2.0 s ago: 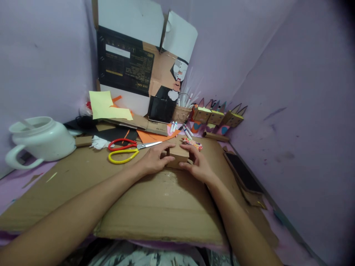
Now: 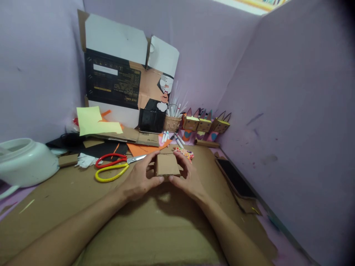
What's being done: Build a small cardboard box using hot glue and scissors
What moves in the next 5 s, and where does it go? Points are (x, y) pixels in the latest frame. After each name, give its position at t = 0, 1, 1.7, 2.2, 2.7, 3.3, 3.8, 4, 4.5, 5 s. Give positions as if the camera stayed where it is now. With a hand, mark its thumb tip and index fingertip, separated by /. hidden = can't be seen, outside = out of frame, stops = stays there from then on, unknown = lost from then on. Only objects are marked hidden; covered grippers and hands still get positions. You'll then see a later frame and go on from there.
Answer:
small brown cardboard box: (167, 167) (167, 167) (171, 167) (174, 172) (168, 177) (168, 179) (168, 178) (166, 177) (155, 166) (152, 162)
left hand: (164, 178)/(162, 153) (163, 177)/(162, 154) (163, 166)/(163, 155) (161, 166)/(162, 156) (164, 178)/(167, 166) (168, 180)/(167, 162) (168, 180)/(168, 162) (167, 178)/(167, 159) (158, 162)/(157, 151) (156, 158)/(150, 146)
right hand: (169, 178)/(172, 153) (170, 176)/(172, 154) (171, 171)/(177, 152) (174, 175)/(177, 151) (172, 179)/(168, 155) (171, 180)/(166, 157) (172, 179)/(167, 157) (173, 177)/(165, 158) (188, 153)/(184, 152) unknown

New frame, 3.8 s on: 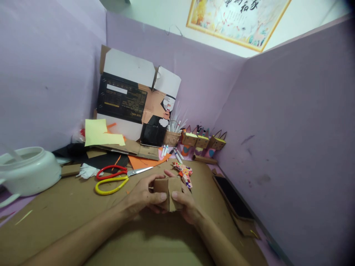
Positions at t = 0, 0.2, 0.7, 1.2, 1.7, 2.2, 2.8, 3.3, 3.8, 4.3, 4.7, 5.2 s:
small brown cardboard box: (168, 194) (166, 192) (156, 181) (154, 176) (147, 167) (144, 165) (144, 167) stops
colorful patterned hot glue gun: (184, 172) (184, 172) (183, 172) (185, 169) (186, 165) (180, 171) (176, 175) (176, 176) (175, 177) (176, 177) (177, 176) (178, 175)
left hand: (169, 195)/(168, 177) (168, 192)/(167, 174) (160, 176)/(158, 165) (158, 172)/(152, 160) (152, 165)/(144, 154) (150, 162)/(141, 152) (150, 164)/(142, 152) stops
right hand: (172, 194)/(167, 171) (174, 192)/(165, 172) (187, 168)/(184, 167) unknown

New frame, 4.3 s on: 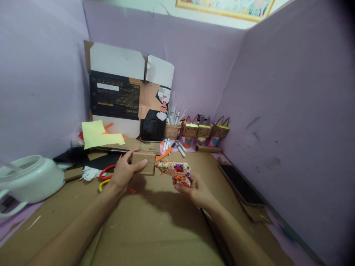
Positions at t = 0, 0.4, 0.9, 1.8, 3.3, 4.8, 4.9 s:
small brown cardboard box: (144, 163) (144, 164) (145, 165) (148, 168) (161, 182) (154, 164) (152, 162)
colorful patterned hot glue gun: (177, 171) (178, 169) (180, 168) (184, 166) stops
left hand: (149, 160)/(142, 149) (150, 161)/(142, 150) (150, 162)/(142, 151) (152, 162)/(144, 152) (166, 185)/(164, 161) (150, 171)/(149, 157) (148, 170)/(147, 156)
right hand: (174, 187)/(176, 185) (174, 184)/(178, 184) (175, 183)/(178, 182) (183, 177)/(182, 176) (164, 192)/(164, 166) (185, 194)/(182, 180) (188, 196)/(183, 186)

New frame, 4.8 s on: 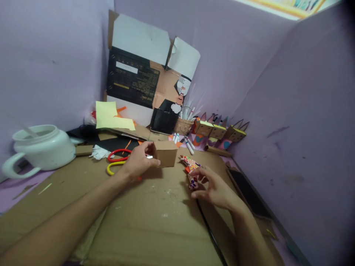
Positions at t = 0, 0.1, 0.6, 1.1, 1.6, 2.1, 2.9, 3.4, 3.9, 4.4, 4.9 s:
small brown cardboard box: (165, 154) (163, 153) (165, 157) (175, 169) (175, 168) (175, 169) (174, 166) stops
colorful patterned hot glue gun: (190, 166) (190, 166) (192, 160) (195, 159) stops
left hand: (160, 161)/(159, 147) (158, 160)/(158, 146) (160, 165)/(161, 151) (166, 177)/(172, 162) (169, 176)/(171, 160) (171, 175)/(171, 158) (171, 174)/(170, 157) (171, 174)/(171, 157) (169, 173)/(169, 157) (167, 174)/(169, 158) (166, 175)/(168, 159)
right hand: (191, 191)/(189, 176) (193, 193)/(190, 182) (196, 170)/(196, 167) (183, 174)/(185, 155) (180, 173)/(182, 153) (181, 172)/(183, 154) (180, 171)/(183, 152) (181, 173)/(183, 151) (181, 175)/(182, 154) stops

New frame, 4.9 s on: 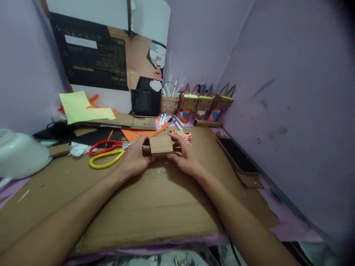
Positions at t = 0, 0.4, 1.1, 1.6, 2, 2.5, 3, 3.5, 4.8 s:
small brown cardboard box: (161, 146) (161, 146) (162, 147) (161, 146) (160, 147) (152, 137) (158, 143) (162, 157) (160, 162)
left hand: (154, 157)/(154, 141) (154, 157)/(154, 142) (154, 157)/(154, 141) (153, 156)/(154, 142) (153, 157)/(158, 142) (147, 142)/(150, 137) (161, 152)/(166, 147) (160, 157)/(159, 141) (154, 160)/(155, 160)
right hand: (168, 156)/(166, 136) (169, 156)/(167, 136) (169, 156)/(167, 137) (168, 156)/(166, 135) (167, 156)/(165, 134) (175, 141)/(172, 131) (161, 154)/(167, 134) (171, 159)/(166, 143) (167, 163)/(168, 158)

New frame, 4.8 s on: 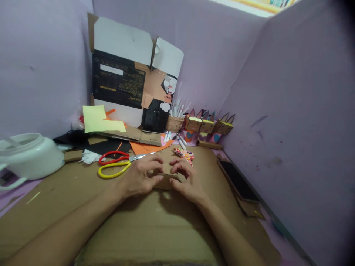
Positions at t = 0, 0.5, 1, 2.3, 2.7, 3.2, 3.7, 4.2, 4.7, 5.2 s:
left hand: (161, 176)/(161, 176) (160, 176)/(160, 175) (159, 177)/(160, 174) (160, 165)/(158, 171) (163, 168)/(158, 168) (162, 170)/(159, 171) stops
right hand: (171, 180)/(173, 176) (171, 180)/(174, 175) (171, 180)/(174, 174) (171, 180)/(174, 174) (172, 181)/(174, 175) (171, 181)/(175, 175) (172, 182)/(175, 175) (175, 169)/(173, 165) (172, 173)/(172, 167) (171, 174)/(173, 165)

